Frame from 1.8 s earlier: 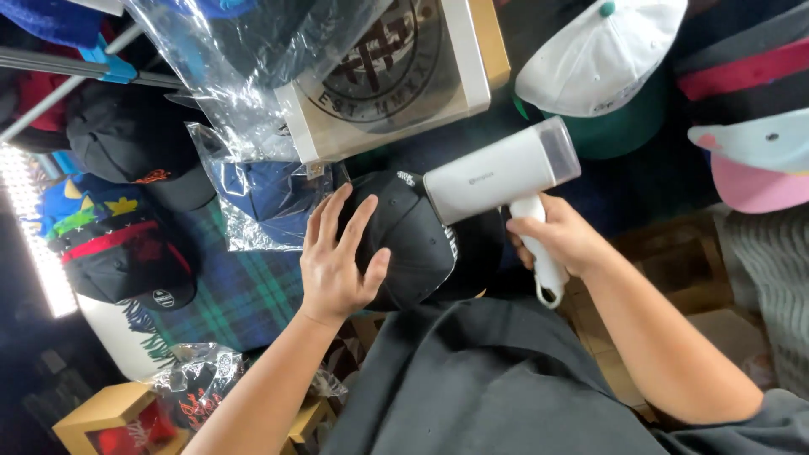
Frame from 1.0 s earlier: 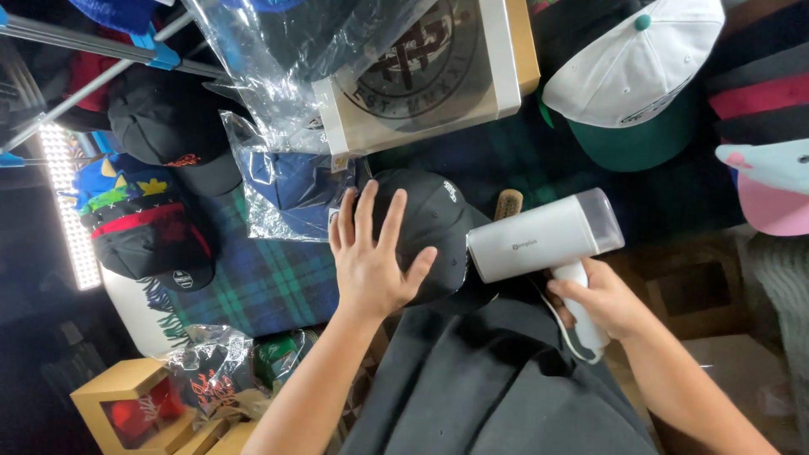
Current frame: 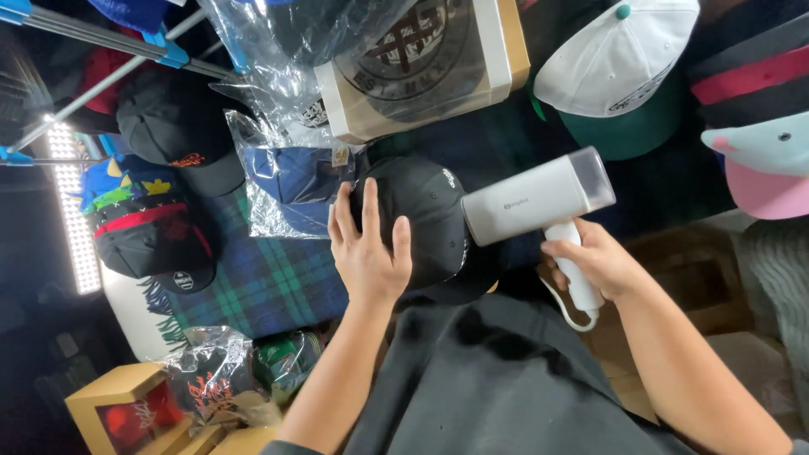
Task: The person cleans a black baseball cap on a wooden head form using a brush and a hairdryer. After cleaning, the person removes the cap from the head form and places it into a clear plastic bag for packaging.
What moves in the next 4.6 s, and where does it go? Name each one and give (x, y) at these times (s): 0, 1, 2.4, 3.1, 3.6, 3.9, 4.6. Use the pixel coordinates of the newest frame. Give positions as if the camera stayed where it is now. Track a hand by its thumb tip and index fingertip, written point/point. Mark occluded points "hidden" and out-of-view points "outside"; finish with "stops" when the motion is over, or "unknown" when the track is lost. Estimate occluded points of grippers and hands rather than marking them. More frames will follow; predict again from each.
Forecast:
black baseball cap with white lettering: (417, 227) (414, 240) (431, 216) (437, 201) (422, 213) (416, 215) (424, 226)
white hairdryer-style steamer: (538, 202) (535, 193) (540, 212) (516, 299) (521, 284) (529, 245) (534, 187)
left hand: (402, 220)/(373, 183) (408, 225)/(417, 180) (398, 203)/(374, 172) (410, 211)/(400, 176) (405, 219)/(394, 182) (407, 231)/(404, 195) (408, 239)/(431, 210)
right hand: (544, 247)/(543, 243) (546, 245)/(545, 237) (524, 252)/(530, 254) (486, 325)/(481, 340) (490, 304)/(488, 313) (498, 280)/(517, 286) (526, 235)/(554, 228)

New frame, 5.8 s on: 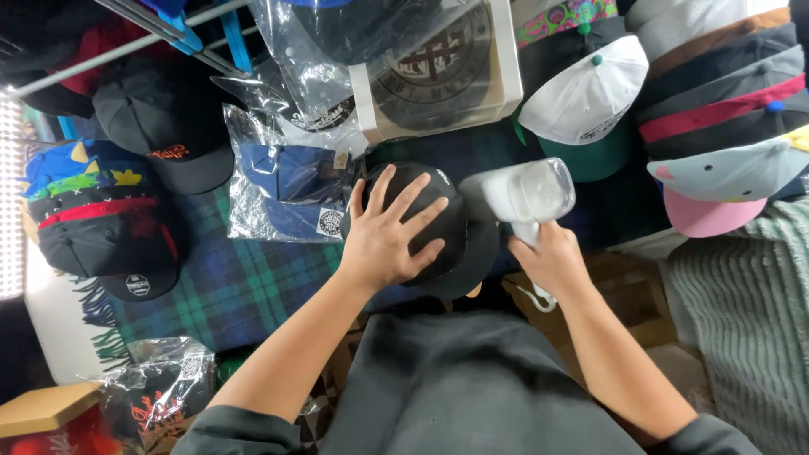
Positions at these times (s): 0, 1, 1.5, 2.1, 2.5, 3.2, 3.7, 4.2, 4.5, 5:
black baseball cap with white lettering: (427, 227) (416, 241) (413, 235) (413, 234) (419, 231) (410, 235) (417, 232) (424, 227) (433, 228) (427, 242)
wooden brush: (474, 289) (474, 289) (474, 289) (471, 261) (477, 299) (434, 239) (375, 221) (303, 319) (221, 344) (249, 325)
left hand: (441, 242)/(445, 202) (363, 255)/(346, 227) (426, 300)/(414, 294) (388, 277)/(392, 280) (377, 273)/(391, 278) (369, 267)/(384, 265) (374, 270)/(389, 273) (379, 271)/(394, 273) (391, 277)/(405, 272) (393, 302)/(396, 285)
right hand: (515, 245)/(530, 236) (503, 206)/(507, 212) (512, 226)/(515, 228) (472, 275)/(474, 253) (527, 285)/(540, 260) (488, 229)/(486, 207) (459, 192)/(446, 176) (457, 231)/(433, 224) (392, 240)/(368, 232) (351, 233)/(367, 223)

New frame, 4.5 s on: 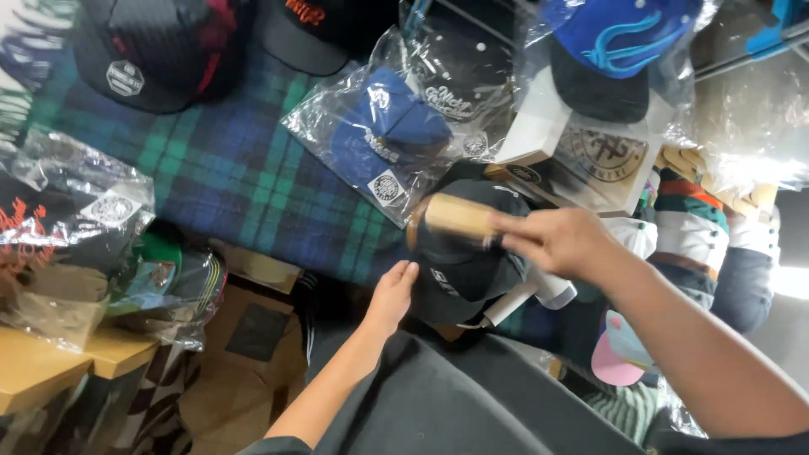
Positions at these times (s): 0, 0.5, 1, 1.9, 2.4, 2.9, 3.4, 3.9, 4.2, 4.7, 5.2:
black baseball cap with white lettering: (465, 253) (470, 259) (473, 249) (458, 245) (443, 236) (441, 235) (452, 245) (458, 246) (455, 255) (457, 245) (457, 247)
wooden brush: (468, 220) (399, 217) (424, 279) (545, 351) (644, 294) (737, 296) outside outside outside (738, 319) (650, 351)
left hand: (412, 267)/(421, 271) (423, 289)/(421, 277) (422, 293)/(426, 280) (418, 273)/(422, 262) (403, 273)/(404, 270) (406, 273)/(404, 272) (423, 275)/(419, 274) (425, 278)/(423, 273) (426, 276)/(425, 273) (413, 288)/(423, 277) (403, 252)/(407, 237)
right hand: (509, 239)/(491, 219) (444, 209)/(460, 212) (488, 312)/(455, 292) (463, 387)/(467, 375) (497, 298)/(513, 281) (526, 282)/(540, 265) (543, 289)/(558, 263) (541, 298)/(531, 278) (526, 231)/(507, 205) (524, 341)/(510, 325) (534, 349)/(528, 345)

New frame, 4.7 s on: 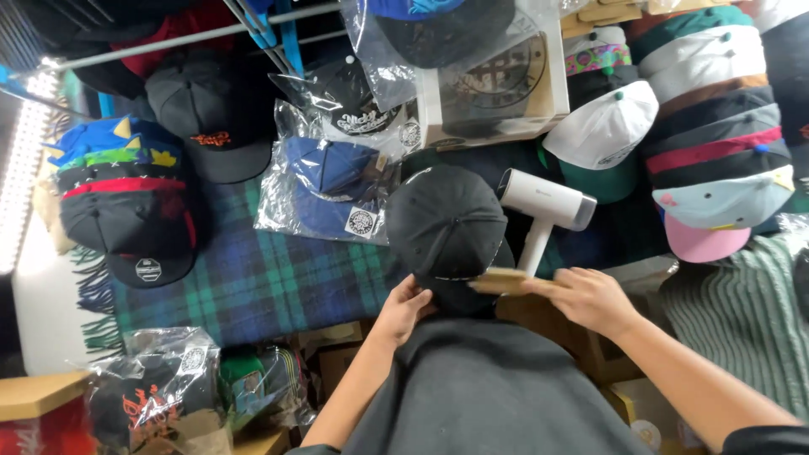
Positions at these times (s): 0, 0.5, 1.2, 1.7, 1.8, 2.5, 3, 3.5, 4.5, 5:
black baseball cap with white lettering: (447, 234) (445, 239) (449, 234) (448, 234) (448, 233) (450, 236) (456, 235) (508, 295) (463, 292) (467, 307)
white hairdryer-style steamer: (547, 202) (547, 202) (547, 202) (547, 202) (547, 202) (549, 224) stops
wooden brush: (508, 282) (602, 261) (603, 231) (506, 255) (495, 285) stops
left hand: (431, 293)/(435, 278) (400, 272)/(397, 257) (393, 254)/(384, 235) (396, 251)/(385, 228) (396, 250)/(385, 228) (402, 258)/(384, 226) (409, 252)/(389, 212) (440, 314)/(433, 300) (392, 272)/(403, 266) (401, 298)/(414, 275)
right hand: (551, 289)/(526, 282) (594, 276)/(588, 274) (585, 262)/(607, 253) (509, 284)/(503, 259) (514, 271)/(509, 262) (533, 265)/(520, 238) (515, 229)/(512, 184) (566, 240)/(549, 247) (528, 234)/(519, 236) (530, 248)/(505, 237)

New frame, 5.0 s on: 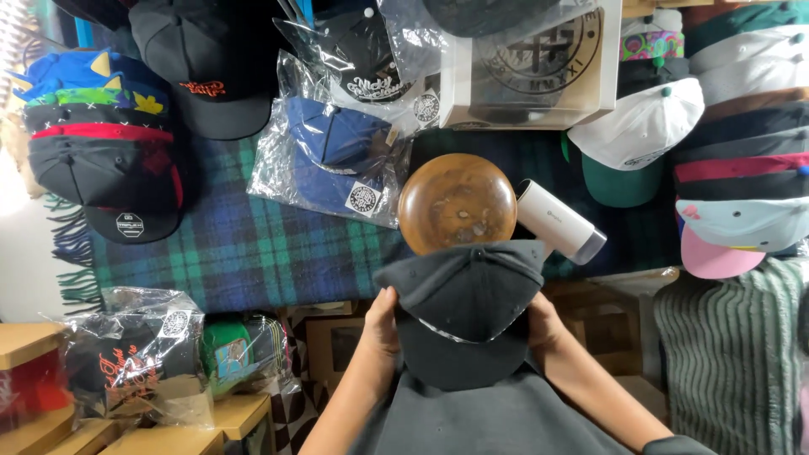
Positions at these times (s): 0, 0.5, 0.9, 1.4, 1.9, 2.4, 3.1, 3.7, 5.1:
black baseball cap with white lettering: (463, 310) (456, 275) (454, 262) (451, 265) (391, 290) (318, 251) (298, 251) stops
left hand: (394, 290)/(410, 266) (391, 248)/(400, 247) (394, 238)/(411, 239) (393, 245)/(401, 241) (306, 287)/(345, 282) (289, 305)/(282, 293) (246, 279)/(254, 267) (656, 178)/(658, 181) outside
right hand: (537, 255)/(512, 238) (510, 253)/(509, 247) (509, 234)/(524, 218) (518, 250)/(517, 225) (463, 257)/(453, 231) (356, 247)/(357, 218) (427, 306)/(419, 287) (682, 223)/(665, 206) outside

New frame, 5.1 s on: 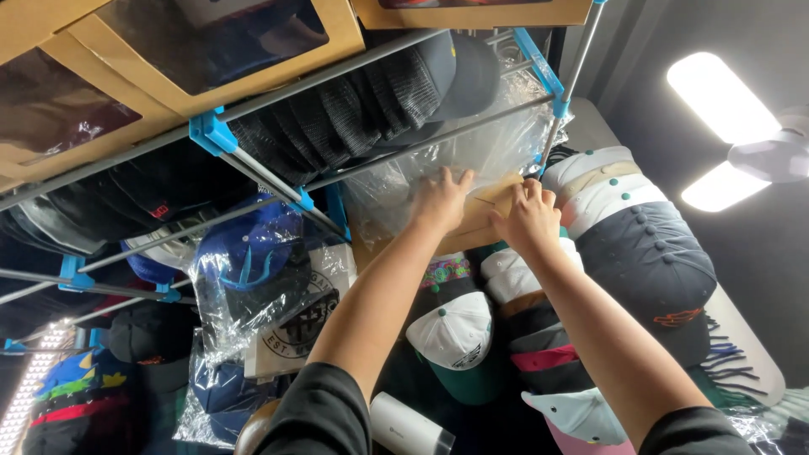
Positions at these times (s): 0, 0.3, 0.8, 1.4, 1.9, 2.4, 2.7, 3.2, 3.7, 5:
flattened brown cardboard box: (478, 215) (460, 194) (465, 211) (484, 282) (502, 268) (491, 266) (500, 244) (509, 227) (509, 227) hidden
stack of clear plastic bags: (442, 158) (454, 139) (453, 135) (440, 165) (426, 163) (436, 185) (434, 174) (433, 184) (444, 196) (445, 193)
left hand: (457, 202)/(468, 173) (420, 170)/(444, 147) (412, 175)/(432, 153) (423, 193)/(441, 175) (413, 217)/(436, 177) (445, 251)/(462, 213) (444, 223)/(460, 196) (464, 264)/(461, 226) (390, 200)/(386, 195) (398, 191)/(392, 181)
right hand: (492, 215)/(518, 188) (489, 218)/(523, 193) (531, 217)/(557, 188) (564, 315)/(595, 285) (590, 286)/(616, 259) (511, 281)/(512, 280) (513, 247)/(520, 245) (471, 237)/(480, 252) (509, 227)/(504, 220) (477, 194)/(505, 173)

